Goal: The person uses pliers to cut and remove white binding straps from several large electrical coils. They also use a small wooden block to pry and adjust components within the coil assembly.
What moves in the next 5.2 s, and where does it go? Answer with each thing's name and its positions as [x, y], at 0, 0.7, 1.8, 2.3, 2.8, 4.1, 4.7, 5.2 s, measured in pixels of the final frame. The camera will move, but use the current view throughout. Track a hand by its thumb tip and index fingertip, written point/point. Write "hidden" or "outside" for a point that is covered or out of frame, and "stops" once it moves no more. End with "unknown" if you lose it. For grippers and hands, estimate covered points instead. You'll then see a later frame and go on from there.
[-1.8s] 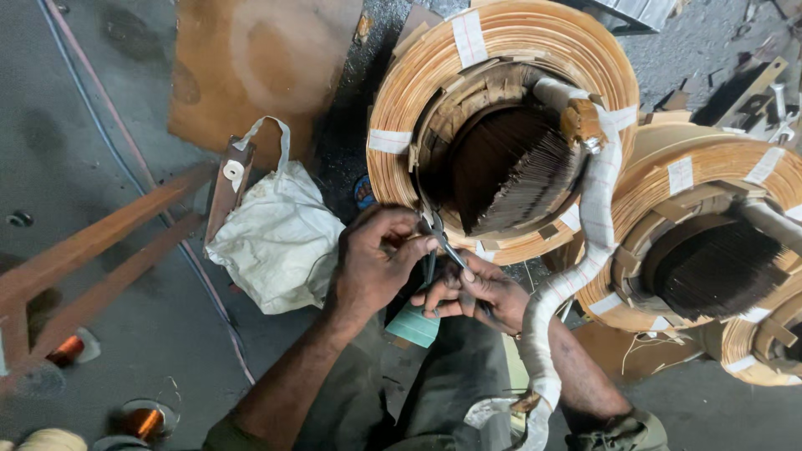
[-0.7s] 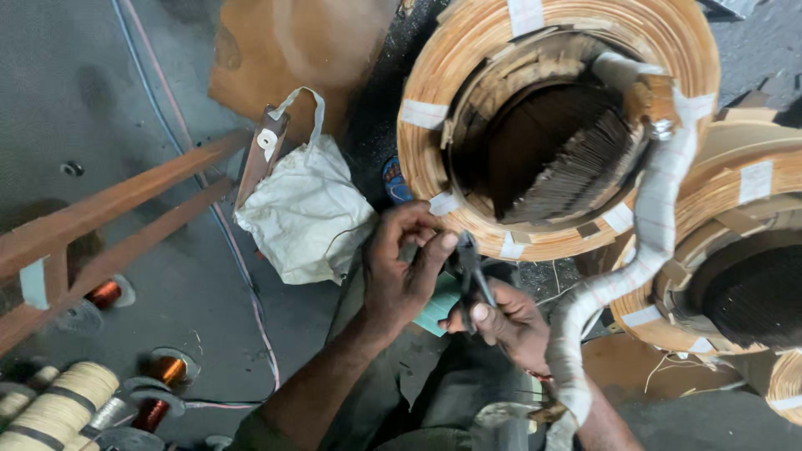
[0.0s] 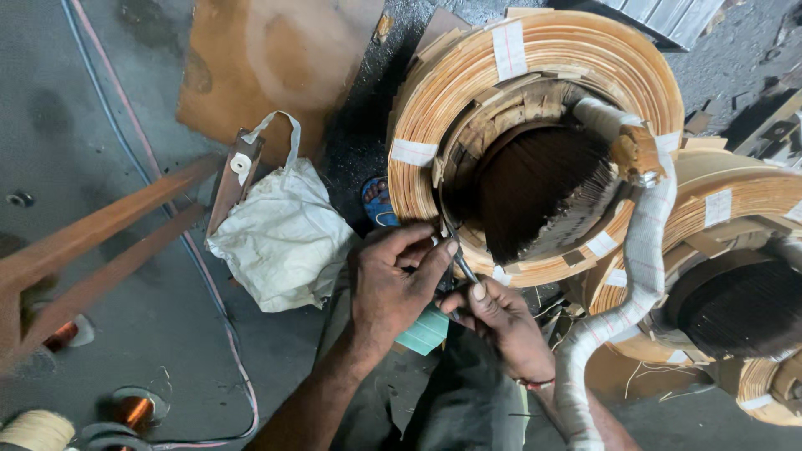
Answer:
metal cutting pliers: [455, 253] [459, 258] [423, 225] [415, 219] [415, 212] [412, 223] [431, 243] [430, 221]
small wooden spacer pieces: hidden hidden [376, 173] hidden hidden hidden [323, 163] [389, 185]
left hand: [450, 245]/[442, 228] [443, 242]/[442, 235] [422, 201]/[424, 163] [423, 167]/[417, 175] [420, 167]/[410, 178] [418, 162]/[418, 162] [316, 142]/[317, 140] [436, 197]/[420, 184]
right hand: [480, 287]/[456, 300] [453, 291]/[440, 292] [429, 266]/[396, 244] [418, 249]/[387, 256] [420, 250]/[387, 255] [393, 225]/[371, 248] [409, 272]/[418, 276] [459, 253]/[408, 248]

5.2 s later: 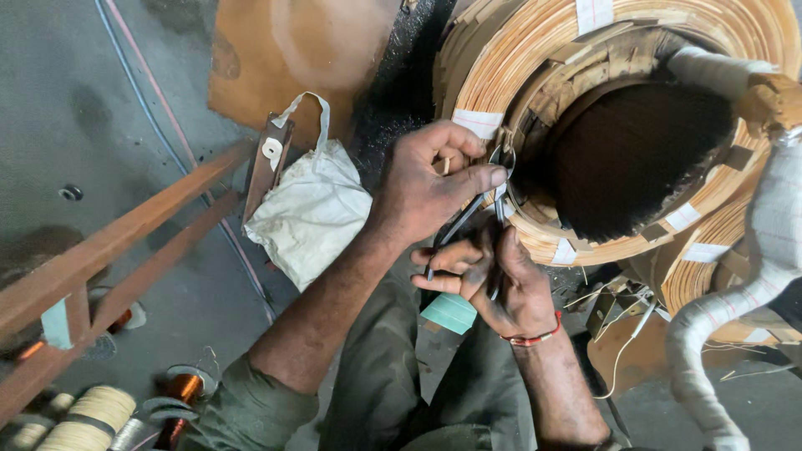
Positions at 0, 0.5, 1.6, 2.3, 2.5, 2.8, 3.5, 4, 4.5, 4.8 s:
metal cutting pliers: [489, 200] [486, 198] [483, 236] [483, 191] [471, 211] [473, 189] [459, 189] [365, 269] [497, 113] [503, 110]
small wooden spacer pieces: [444, 164] [447, 152] hidden hidden hidden hidden hidden hidden hidden [500, 35]
left hand: [495, 175]/[477, 161] [499, 168]/[480, 131] [495, 134]/[495, 128] [462, 113]/[442, 135] [439, 116]/[424, 139] [454, 136]/[454, 153] [470, 143]/[459, 152] [302, 184]/[295, 181] [564, 21]/[567, 13] [560, 56]/[564, 38]
right hand: [521, 234]/[466, 230] [502, 220]/[448, 230] [452, 263]/[467, 265] [503, 222]/[462, 230] [489, 238]/[467, 267] [494, 216]/[452, 225] [441, 209]/[411, 222] [356, 296]/[355, 300] [442, 166]/[433, 109] [447, 147]/[433, 91]

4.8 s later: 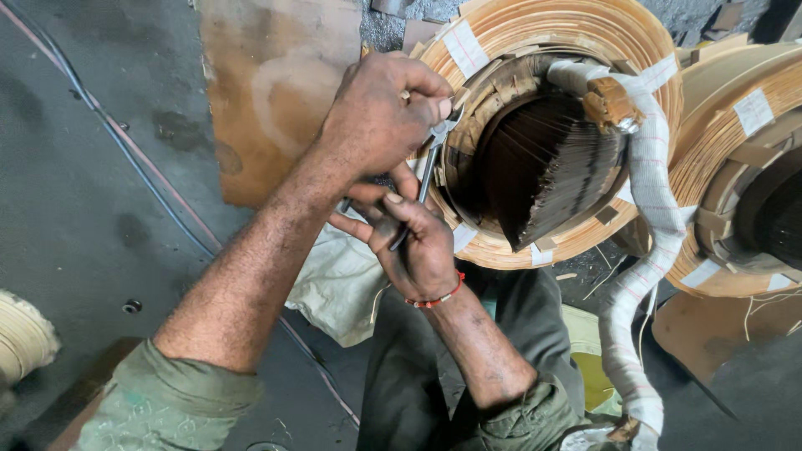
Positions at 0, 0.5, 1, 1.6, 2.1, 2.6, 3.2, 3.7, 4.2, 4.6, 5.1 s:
metal cutting pliers: [432, 150] [434, 128] [400, 191] [395, 299] [471, 292] [455, 273] [471, 270] [451, 259] [437, 258] [462, 276] [518, 314]
small wooden spacer pieces: [405, 96] hidden hidden [286, 161] [457, 333] hidden hidden hidden hidden hidden hidden
left hand: [458, 97]/[459, 81] [455, 100]/[470, 82] [465, 100]/[446, 103] [269, 145]/[271, 147] [449, 339]/[447, 330] [517, 271]/[530, 241] [477, 237]/[484, 223] [478, 239]/[475, 224] [477, 240]/[475, 226] [507, 247]/[511, 235] [538, 313]/[545, 308]
right hand: [393, 194]/[372, 152] [346, 171]/[346, 161] [354, 158]/[353, 143] [388, 311]/[385, 312] [454, 318]/[448, 307] [459, 285]/[437, 235] [482, 273]/[455, 272] [460, 270]/[433, 252] [409, 285]/[413, 284] [453, 285]/[423, 301] [494, 318]/[490, 316]

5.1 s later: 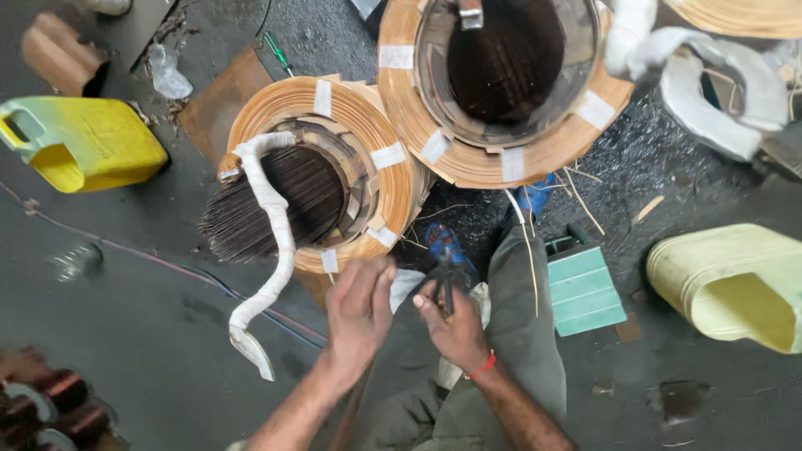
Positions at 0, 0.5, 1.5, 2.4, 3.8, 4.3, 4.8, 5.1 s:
metal cutting pliers: [445, 278] [382, 236] [447, 151] [377, 192] [404, 144] [385, 143] [359, 156] [359, 155]
left hand: [387, 272]/[388, 265] [381, 239]/[383, 243] [371, 223]/[373, 214] [355, 215]/[351, 210] [357, 218]/[359, 214] [345, 217]/[350, 210] [313, 209]/[319, 208] [306, 209]/[313, 207]
right hand: [416, 293]/[420, 293] [392, 225]/[384, 216] [432, 212]/[429, 195] [392, 204]/[380, 176] [391, 203]/[397, 170] [372, 212]/[377, 174] [345, 214]/[356, 178] [349, 200]/[358, 176]

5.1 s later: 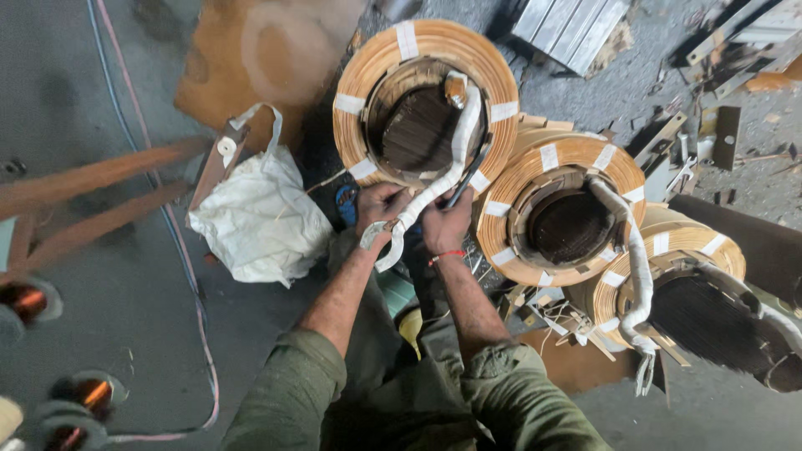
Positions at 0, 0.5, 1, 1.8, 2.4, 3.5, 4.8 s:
metal cutting pliers: [469, 174] [434, 275] [430, 265] [425, 250] [407, 221] [407, 205] [394, 215]
left hand: [426, 171]/[425, 170] [416, 191]/[424, 183] [406, 201]/[418, 186] [392, 237]/[400, 219] [437, 193]/[452, 182] stops
right hand: [428, 179]/[450, 177] [409, 256]/[408, 250] [405, 242]/[412, 230] [404, 258]/[428, 250] [406, 240]/[388, 231] [407, 218]/[395, 225] [376, 194]/[370, 206]

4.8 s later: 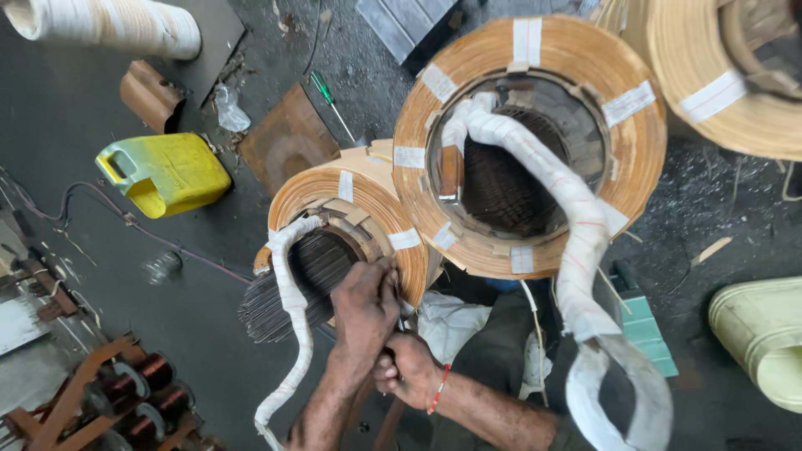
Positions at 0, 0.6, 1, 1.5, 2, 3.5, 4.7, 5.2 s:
metal cutting pliers: [402, 318] [455, 302] [386, 255] [380, 246] [379, 242] [488, 297] [508, 282] [510, 285]
small wooden spacer pieces: hidden [386, 345] hidden hidden hidden [392, 291] hidden hidden
left hand: [388, 268]/[389, 255] [379, 330]/[389, 320] [360, 253]/[361, 244] [359, 234]/[357, 232] [362, 229]/[365, 235] [366, 299]/[373, 288] [462, 238]/[459, 235] [461, 239]/[462, 241]
right hand: [363, 326]/[366, 340] [452, 331]/[464, 326] [396, 267]/[380, 265] [394, 244]/[379, 255] [393, 233]/[383, 257] [490, 327]/[503, 324] [498, 288]/[502, 308] [505, 309]/[496, 298]

